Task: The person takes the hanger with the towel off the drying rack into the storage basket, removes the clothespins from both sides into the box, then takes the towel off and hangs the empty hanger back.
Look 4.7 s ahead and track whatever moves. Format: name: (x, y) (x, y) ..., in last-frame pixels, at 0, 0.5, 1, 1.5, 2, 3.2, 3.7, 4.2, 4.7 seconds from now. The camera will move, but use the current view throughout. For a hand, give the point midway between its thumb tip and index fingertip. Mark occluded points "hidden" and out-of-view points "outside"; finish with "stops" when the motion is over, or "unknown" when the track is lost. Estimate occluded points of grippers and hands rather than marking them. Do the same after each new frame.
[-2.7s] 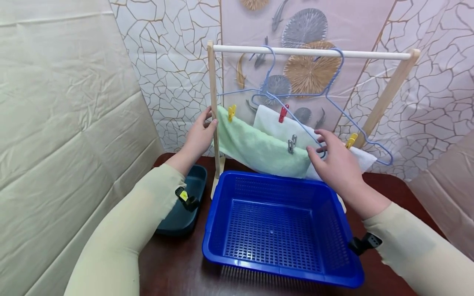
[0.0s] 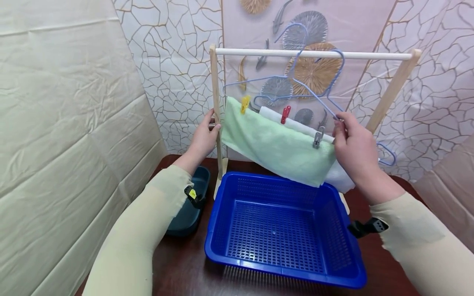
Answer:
blue wire hanger: (290, 78) (303, 81) (306, 105) (309, 123) (304, 137) (299, 141) stops
light green towel: (276, 147) (287, 154) (290, 175) (293, 190) (293, 202) (290, 204) stops
yellow clothespin: (245, 104) (249, 110) (249, 135) (249, 152) (247, 168) (246, 171) stops
gray clothespin: (318, 137) (333, 146) (343, 166) (351, 180) (350, 189) (345, 191) stops
left hand: (222, 116) (222, 116) (223, 118) (223, 121) (223, 121) (213, 134) (211, 145) (211, 156) (221, 168)
right hand: (339, 118) (355, 126) (363, 147) (371, 162) (368, 172) (362, 174) stops

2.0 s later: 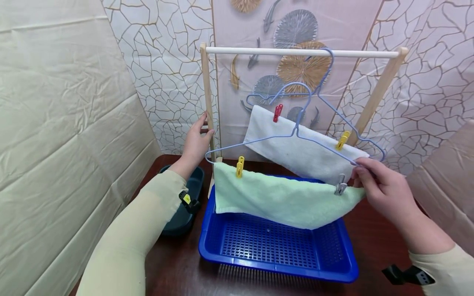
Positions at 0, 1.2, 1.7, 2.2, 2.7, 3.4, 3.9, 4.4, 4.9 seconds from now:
blue wire hanger: (295, 135) (291, 139) (292, 139) (291, 139) (291, 140) stops
gray clothespin: (341, 185) (336, 187) (337, 188) (337, 188) (335, 188) stops
left hand: (216, 120) (206, 133) (204, 144) (203, 155) (213, 166) (233, 172) (241, 168) (241, 168) (243, 172)
right hand: (357, 168) (352, 171) (353, 171) (353, 171) (351, 171) stops

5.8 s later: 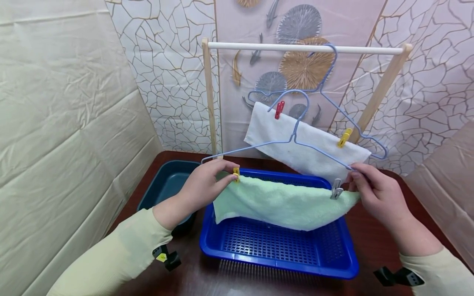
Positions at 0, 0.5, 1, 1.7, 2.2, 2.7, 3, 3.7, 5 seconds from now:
yellow clothespin: (236, 173) (235, 176) (235, 175) (231, 174) (222, 170) (218, 170) (214, 171) (200, 169) (190, 172)
left hand: (243, 173) (241, 174) (239, 171) (234, 169) (224, 169) (222, 169) (219, 171) (208, 169) (197, 175)

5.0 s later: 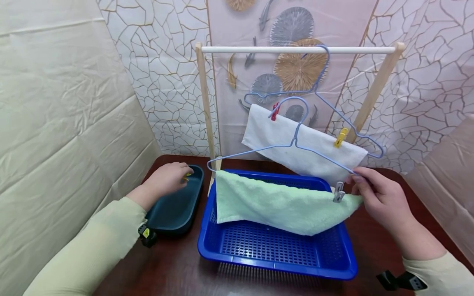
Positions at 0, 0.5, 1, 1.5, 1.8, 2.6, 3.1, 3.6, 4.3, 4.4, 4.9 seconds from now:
yellow clothespin: (187, 175) (186, 173) (183, 176) hidden hidden hidden (186, 182) (179, 184) stops
left hand: (195, 177) (192, 175) (190, 180) (189, 182) (187, 182) (191, 183) (191, 183) (192, 181) (203, 174) (202, 174) (197, 183)

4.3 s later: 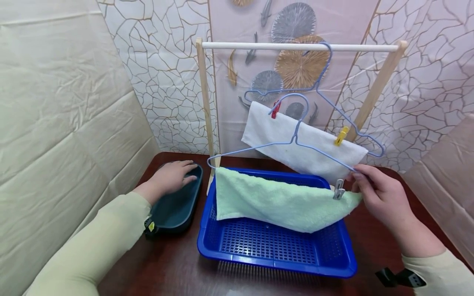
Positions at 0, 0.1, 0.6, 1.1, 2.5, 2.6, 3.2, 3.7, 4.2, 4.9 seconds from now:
blue wire hanger: (295, 142) (295, 142) (294, 142) (293, 143) (292, 145) (293, 145) (292, 145) (292, 144) (289, 144) (284, 142)
light green towel: (284, 204) (284, 204) (284, 205) (283, 206) (283, 207) (283, 207) (284, 208) (286, 208) (292, 215) (291, 219)
left hand: (202, 171) (202, 172) (196, 180) (200, 188) (220, 199) (222, 200) (252, 199) (285, 200) (300, 194) (320, 191)
right hand: (355, 173) (355, 173) (354, 174) (354, 175) (355, 177) (355, 177) (354, 177) (355, 178) (352, 178) (345, 175)

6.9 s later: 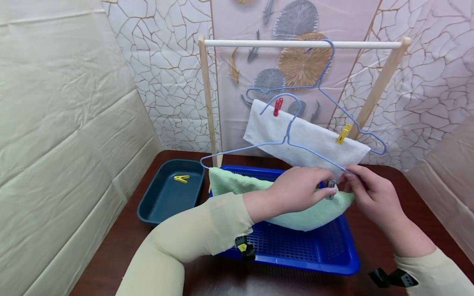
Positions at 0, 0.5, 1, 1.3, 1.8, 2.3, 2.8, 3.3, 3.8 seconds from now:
light green towel: (289, 219) (288, 219) (288, 218) (287, 216) (287, 216) (285, 214) (283, 212) (280, 208) (279, 206)
gray clothespin: (331, 188) (329, 193) (330, 191) (331, 186) (334, 181) (324, 179) (316, 177) (294, 173) (276, 170)
left hand: (338, 188) (335, 189) (335, 186) (334, 181) (335, 178) (327, 175) (320, 172) (302, 171) (284, 168)

